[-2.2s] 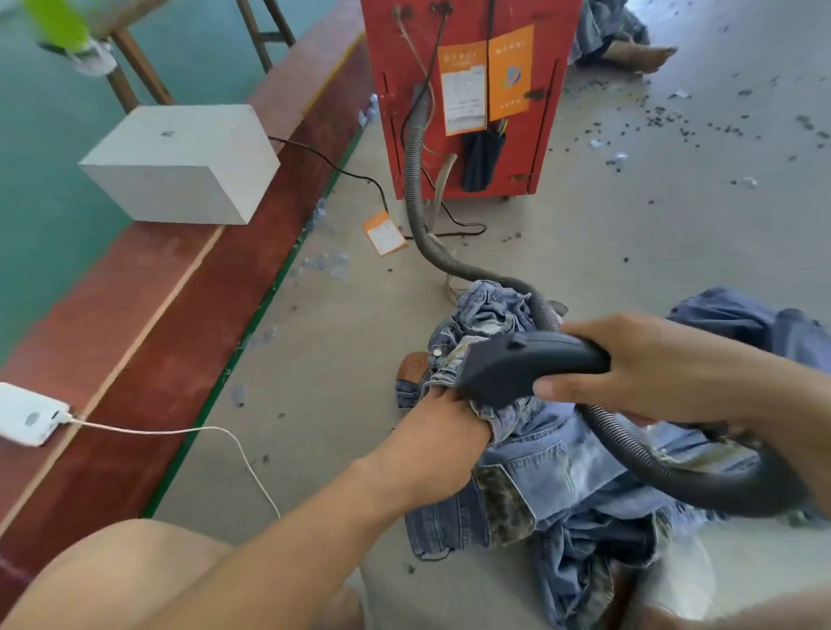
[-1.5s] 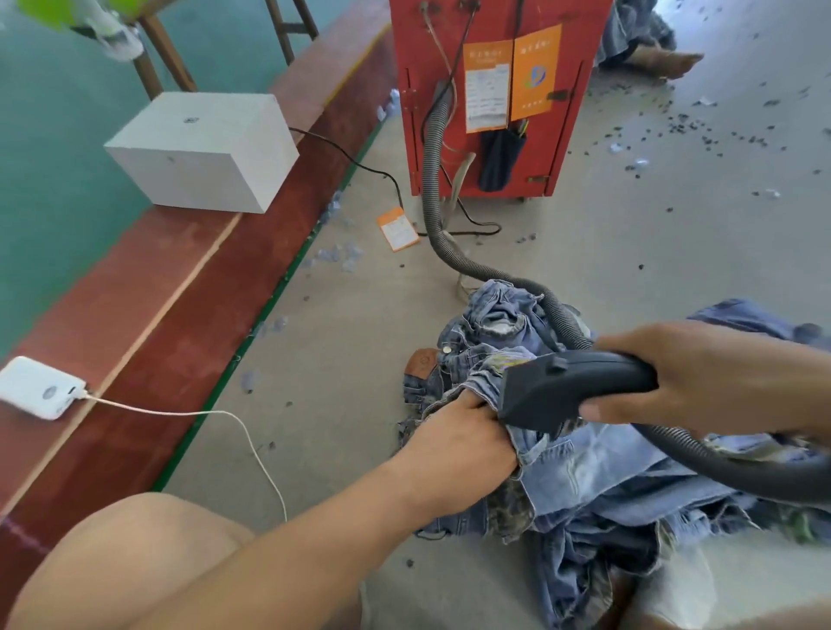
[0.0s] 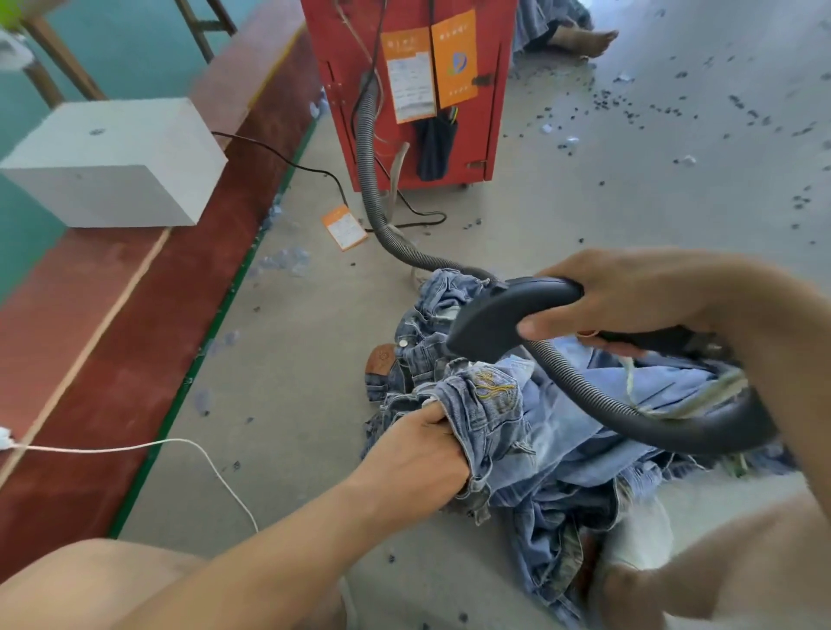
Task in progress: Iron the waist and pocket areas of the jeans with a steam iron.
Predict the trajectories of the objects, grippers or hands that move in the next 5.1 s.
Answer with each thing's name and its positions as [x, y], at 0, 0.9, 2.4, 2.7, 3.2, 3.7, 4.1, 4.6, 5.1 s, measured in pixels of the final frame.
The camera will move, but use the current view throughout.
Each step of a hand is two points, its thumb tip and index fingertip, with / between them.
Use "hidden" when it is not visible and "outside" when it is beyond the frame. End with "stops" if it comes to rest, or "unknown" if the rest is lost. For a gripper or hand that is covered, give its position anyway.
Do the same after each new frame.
dark grey handheld iron head with hose: [526, 309] [505, 307] [427, 340] [504, 296] [508, 372] [510, 348] [490, 343] [512, 328] [498, 362]
blue jeans with camouflage pocket flaps: [526, 429] [515, 424] [450, 433] [470, 400] [468, 419] [467, 413] [467, 413] [465, 411] [468, 419]
left hand: [440, 449]/[465, 421] [427, 427]/[465, 392] [398, 366]/[404, 375] [365, 350]/[382, 346] [388, 363]/[385, 335] [393, 367]/[400, 345] [397, 356]/[407, 338] [399, 349]/[417, 334] [399, 347]/[418, 330]
right hand: [521, 327]/[536, 327] [495, 336]/[515, 329] [407, 395]/[422, 354] [514, 328]/[519, 298] [516, 392]/[523, 380] [520, 364]/[529, 360] [496, 369]/[508, 357] [520, 353]/[530, 337] [497, 380]/[516, 369]

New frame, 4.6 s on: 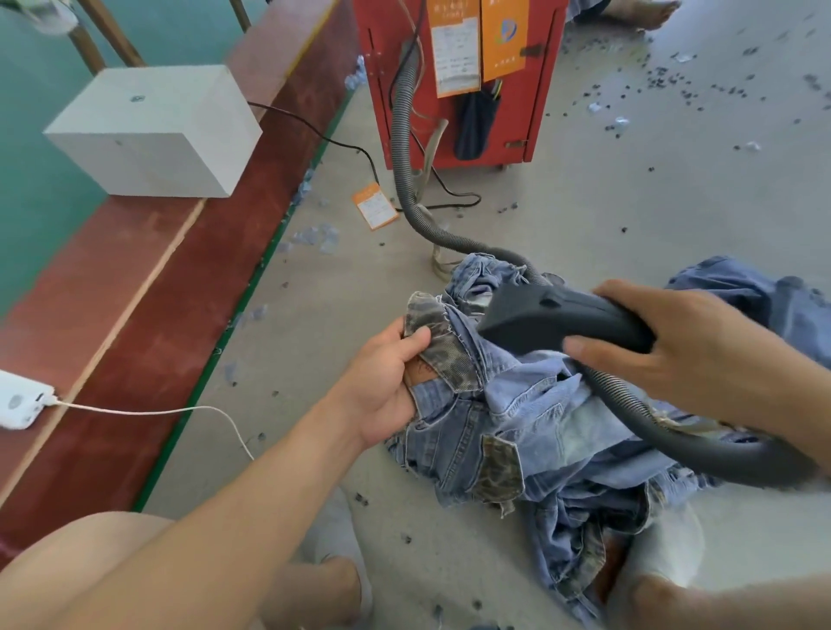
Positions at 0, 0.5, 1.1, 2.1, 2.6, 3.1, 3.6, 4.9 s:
dark grey handheld iron head with hose: [564, 320] [544, 355] [565, 381] [565, 362] [582, 334] [611, 338] [596, 373] [642, 321]
blue jeans with camouflage pocket flaps: [500, 403] [502, 412] [516, 435] [525, 433] [532, 427] [541, 438] [536, 440] [554, 452]
left hand: [434, 334]/[453, 319] [433, 332]/[454, 316] [460, 342]/[472, 319] [477, 349]/[491, 320] [497, 376]/[505, 328] [511, 398]/[514, 323] [490, 406]/[502, 326] [521, 412]/[541, 357]
right hand: [574, 347]/[581, 330] [544, 375]/[563, 363] [560, 394]/[586, 396] [560, 377]/[586, 383] [575, 351]/[604, 360] [604, 357]/[628, 359] [594, 393]/[627, 399] [625, 333]/[642, 342]

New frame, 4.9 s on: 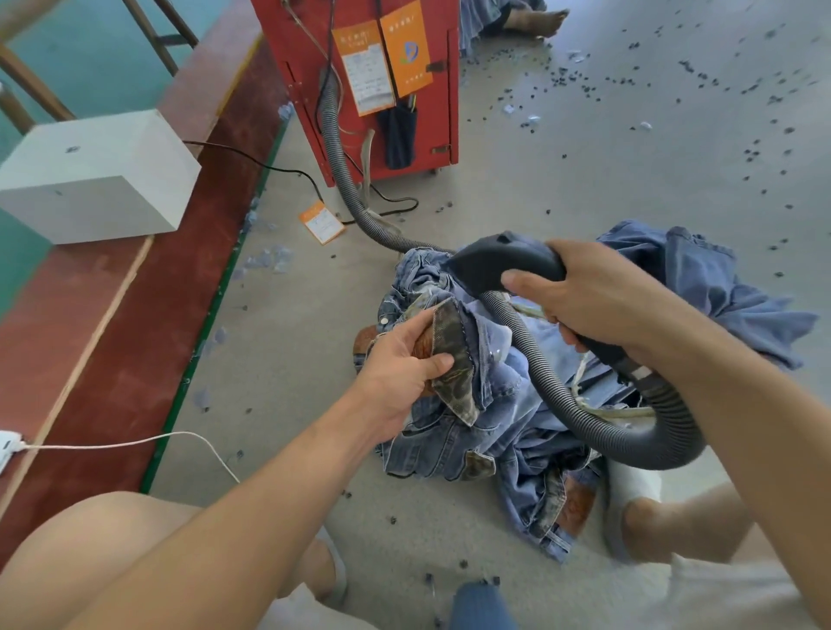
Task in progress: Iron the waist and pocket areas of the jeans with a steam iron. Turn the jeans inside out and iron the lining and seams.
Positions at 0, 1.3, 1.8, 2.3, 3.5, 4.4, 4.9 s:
dark grey handheld iron head with hose: [514, 264] [524, 266] [518, 301] [495, 312] [509, 270] [468, 268] [543, 242]
blue jeans with camouflage pocket flaps: [480, 390] [474, 385] [469, 384] [468, 386] [467, 392] [461, 416] [478, 388]
left hand: [449, 363]/[459, 314] [437, 325]/[455, 305] [421, 314]/[440, 297] [409, 313]/[427, 300] [457, 336]/[430, 293] [431, 292]/[484, 296] [431, 320]/[423, 322]
right hand: [503, 275]/[520, 281] [516, 277]/[532, 286] [513, 313]/[533, 319] [492, 321]/[509, 324] [453, 309]/[499, 315] [448, 318]/[493, 290] [526, 296]/[535, 289]

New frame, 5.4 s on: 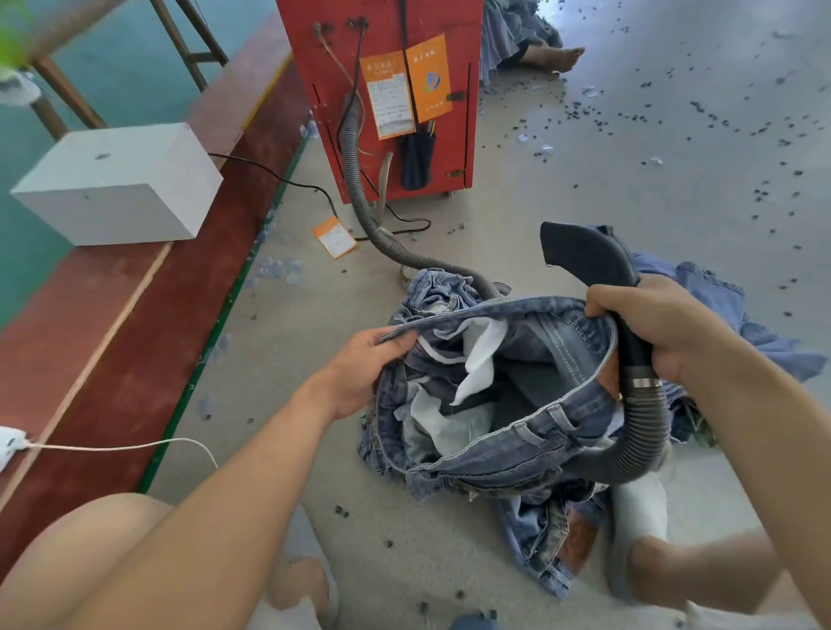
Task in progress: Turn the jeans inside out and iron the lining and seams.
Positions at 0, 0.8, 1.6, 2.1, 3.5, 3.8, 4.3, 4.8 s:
dark grey handheld iron head with hose: [602, 262] [616, 269] [548, 345] [534, 340] [542, 307] [553, 294] [557, 286] [534, 325]
blue jeans with camouflage pocket flaps: [500, 396] [517, 404] [492, 441] [496, 444] [498, 440] [512, 441] [502, 429] [500, 431]
left hand: [420, 335]/[433, 341] [468, 343]/[462, 338] [458, 348]/[461, 329] [458, 351]/[461, 350] [486, 348]/[471, 372] [497, 344]/[500, 358] [457, 330]/[470, 338] [450, 326]/[461, 333]
right hand: [585, 316]/[595, 311] [605, 311]/[632, 293] [564, 382]/[567, 353] [541, 367]/[562, 357] [525, 348]/[568, 341] [550, 337]/[572, 323] [558, 311]/[582, 312] [536, 349]/[558, 346]

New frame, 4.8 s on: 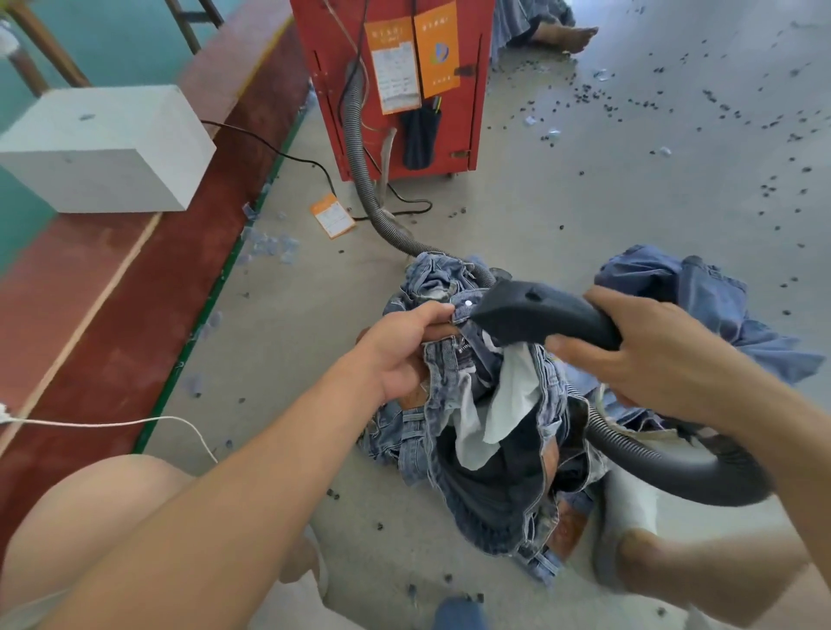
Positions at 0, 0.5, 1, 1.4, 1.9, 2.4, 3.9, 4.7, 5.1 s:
dark grey handheld iron head with hose: [545, 316] [530, 303] [549, 302] [581, 292] [517, 324] [547, 331] [591, 281] [600, 261] [616, 255]
blue jeans with camouflage pocket flaps: [500, 422] [506, 418] [508, 432] [508, 428] [504, 425] [484, 435] [512, 418] [513, 408] [529, 400]
left hand: [453, 312]/[464, 320] [437, 297]/[483, 322] [479, 347]/[498, 331] [433, 332]/[458, 323] [425, 335]/[427, 328] [429, 357]/[443, 361] [506, 433]/[517, 401] [444, 342]/[462, 329] [458, 303]/[491, 315]
right hand: [546, 340]/[568, 338] [525, 327]/[554, 331] [545, 326]/[578, 330] [576, 314]/[602, 321] [518, 346]/[537, 343] [545, 351]/[555, 343] [561, 318]/[593, 332] [588, 304]/[599, 302] [595, 276]/[618, 276]

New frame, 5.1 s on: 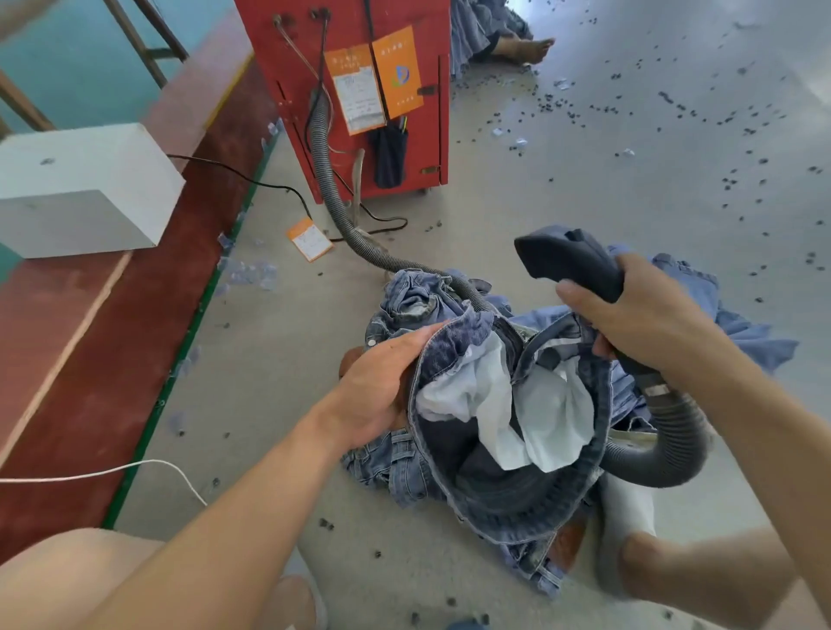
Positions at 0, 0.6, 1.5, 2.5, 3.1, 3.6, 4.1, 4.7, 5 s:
dark grey handheld iron head with hose: [580, 264] [545, 277] [546, 303] [506, 344] [505, 351] [533, 368] [502, 357] [519, 326] [504, 342]
blue jeans with camouflage pocket flaps: [509, 416] [506, 419] [488, 424] [471, 424] [476, 416] [483, 417] [480, 417] [468, 429] [472, 426]
left hand: [430, 323]/[464, 332] [442, 358]/[468, 340] [433, 372]/[432, 370] [470, 409]/[470, 369] [466, 400]/[452, 356] [461, 385]/[448, 334] [462, 410]/[454, 347] [427, 412]/[445, 396] [404, 379]/[443, 381]
right hand: [562, 286]/[585, 284] [540, 292]/[559, 307] [517, 355]/[527, 358] [472, 385]/[505, 385] [494, 386]/[517, 368] [543, 398]/[553, 386] [505, 383]/[520, 373] [517, 347]/[543, 356] [504, 383]/[531, 368]

